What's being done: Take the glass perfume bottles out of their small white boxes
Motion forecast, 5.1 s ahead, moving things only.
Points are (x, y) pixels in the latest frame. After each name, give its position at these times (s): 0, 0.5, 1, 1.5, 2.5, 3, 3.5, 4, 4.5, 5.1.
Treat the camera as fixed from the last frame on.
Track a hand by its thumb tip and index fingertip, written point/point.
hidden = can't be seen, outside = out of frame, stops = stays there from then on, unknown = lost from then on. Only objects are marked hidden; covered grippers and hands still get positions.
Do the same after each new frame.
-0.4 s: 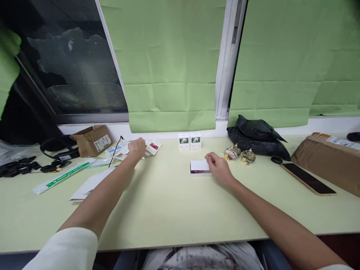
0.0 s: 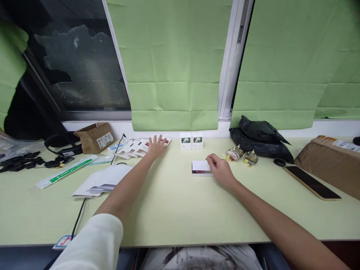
flattened white box with pink flower picture: (163, 142) (166, 145) (168, 144) (169, 145) (150, 144) stops
white cardboard insert: (201, 167) (200, 167) (199, 168) (199, 167) (199, 168) (200, 167) (202, 168) (199, 168) (200, 161) (193, 165)
round pink glass perfume bottle: hidden hidden hidden hidden hidden hidden hidden (198, 172) (197, 168) (208, 158)
left hand: (167, 147)/(166, 142) (173, 148)/(165, 144) (175, 151)/(165, 145) (173, 149)/(165, 144) (152, 149)/(149, 143) (183, 157)/(182, 155) (193, 171)/(193, 167) (193, 178)/(193, 174) (195, 179)/(195, 162) (191, 171)/(186, 170)
right hand: (208, 159)/(206, 162) (208, 160)/(206, 163) (207, 161)/(205, 164) (207, 162)/(205, 164) (206, 162)/(205, 165) (211, 162)/(210, 163) (210, 158)/(212, 163) (206, 161)/(207, 168) (198, 175)/(198, 163) (206, 162)/(210, 153)

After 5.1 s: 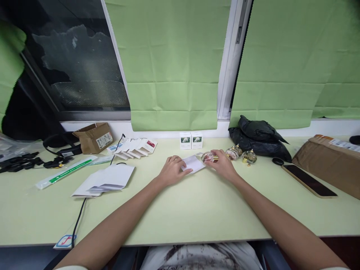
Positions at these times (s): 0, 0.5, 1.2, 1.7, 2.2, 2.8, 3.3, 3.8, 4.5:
white cardboard insert: (193, 164) (194, 165) (190, 166) (185, 161) (194, 166) (193, 168) (191, 168) (143, 172) (107, 177)
left hand: (191, 170)/(186, 169) (185, 161)/(186, 161) (184, 164)/(183, 159) (186, 167)/(180, 160) (196, 167)/(195, 163) (187, 155)/(196, 163) (188, 158)/(187, 163) (143, 164)/(138, 159) (134, 174)/(135, 171)
right hand: (206, 161)/(210, 153) (207, 164)/(211, 157) (207, 166)/(211, 160) (208, 165)/(212, 160) (201, 163)/(201, 162) (204, 160)/(199, 162) (198, 166)/(199, 167) (200, 164)/(201, 165) (201, 164)/(201, 166)

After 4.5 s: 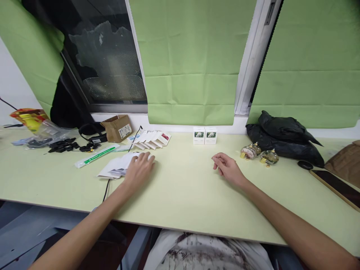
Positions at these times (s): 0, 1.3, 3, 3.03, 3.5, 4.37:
white cardboard insert: (128, 163) (140, 162) stops
round pink glass perfume bottle: hidden (220, 157) (207, 169) stops
gold bottle cap: hidden (229, 158) (219, 159) (219, 159) hidden hidden
left hand: (150, 163)/(151, 160) (208, 164)/(206, 153) (212, 174)/(209, 170) (212, 174)/(209, 170) (212, 173)/(210, 170) (211, 170)/(210, 167)
right hand: (215, 159)/(213, 161) (230, 158)/(229, 158) (219, 164)/(218, 162) (219, 165)/(218, 163) (214, 162)/(210, 157) (215, 162)/(207, 159)

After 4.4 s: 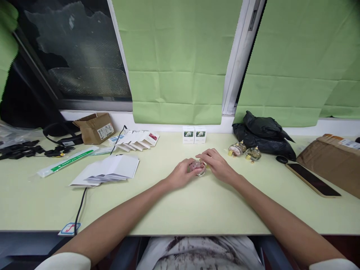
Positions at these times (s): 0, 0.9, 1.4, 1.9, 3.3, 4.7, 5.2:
round pink glass perfume bottle: (197, 167) (195, 165) (195, 162) (198, 162) (249, 159) (250, 156) (251, 156)
left hand: (201, 169)/(200, 167) (200, 161)/(199, 166) (197, 161)/(197, 159) (199, 164)/(197, 159) (188, 155)/(191, 154) (191, 157)/(193, 156) (192, 158)/(193, 156)
right hand: (205, 161)/(197, 159) (218, 153)/(213, 153) (216, 164)/(215, 165) (206, 159)/(204, 155) (252, 152)/(252, 154) (252, 150)/(253, 150) (218, 167)/(216, 164)

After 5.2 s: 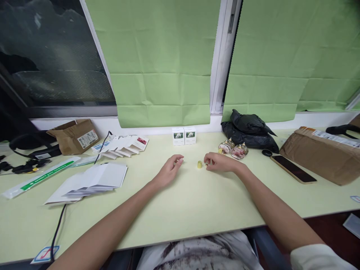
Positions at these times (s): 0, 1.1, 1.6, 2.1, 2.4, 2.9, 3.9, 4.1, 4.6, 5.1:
gold bottle cap: (200, 164) (201, 165) (230, 156) stops
round pink glass perfume bottle: (224, 148) (224, 148) (224, 148) (224, 148) (224, 148) (224, 148) (224, 148) (224, 148) (223, 147) (213, 142)
left hand: (182, 160)/(184, 158) (184, 162)/(186, 159) (184, 163)/(186, 161) (184, 163)/(187, 162) (185, 164)/(187, 162) (186, 165)/(188, 166) stops
right hand: (209, 167)/(207, 163) (202, 162)/(201, 164) (233, 155)/(230, 157) (233, 152)/(228, 153) (238, 160)/(236, 159) (236, 163)/(235, 160) (235, 154)/(230, 154) (229, 143)/(226, 141) (223, 141)/(222, 140) (212, 138)/(213, 136)

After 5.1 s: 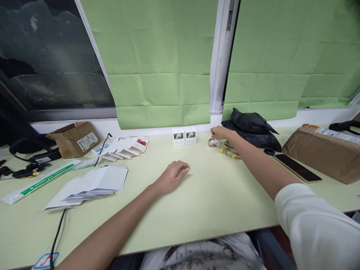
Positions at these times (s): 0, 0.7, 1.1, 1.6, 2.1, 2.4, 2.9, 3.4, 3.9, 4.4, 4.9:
round pink glass perfume bottle: (214, 142) (222, 146) (222, 146) (225, 148) stops
small white box with green flower picture: (179, 137) (179, 137) (179, 137) (179, 137) (179, 137) (179, 137) (179, 136) (180, 135) (180, 159) (181, 163) (183, 170)
left hand: (188, 169)/(190, 169) (187, 169)/(189, 169) (187, 169)/(189, 169) (187, 169)/(189, 169) (187, 169)/(188, 169) (181, 158)/(180, 150) (180, 139)/(180, 132) (180, 137)/(180, 132) (180, 154)/(181, 149) (180, 168)/(179, 161) (182, 178)/(183, 163)
right hand: (213, 137)/(213, 136) (223, 140)/(221, 140) (223, 141)/(221, 142) (227, 142)/(224, 143) (210, 142)/(208, 144) (200, 154)/(197, 155) (198, 155)/(197, 155) (198, 153)/(198, 157) (197, 154)/(197, 158) (196, 158)/(190, 152) (190, 163)/(187, 163)

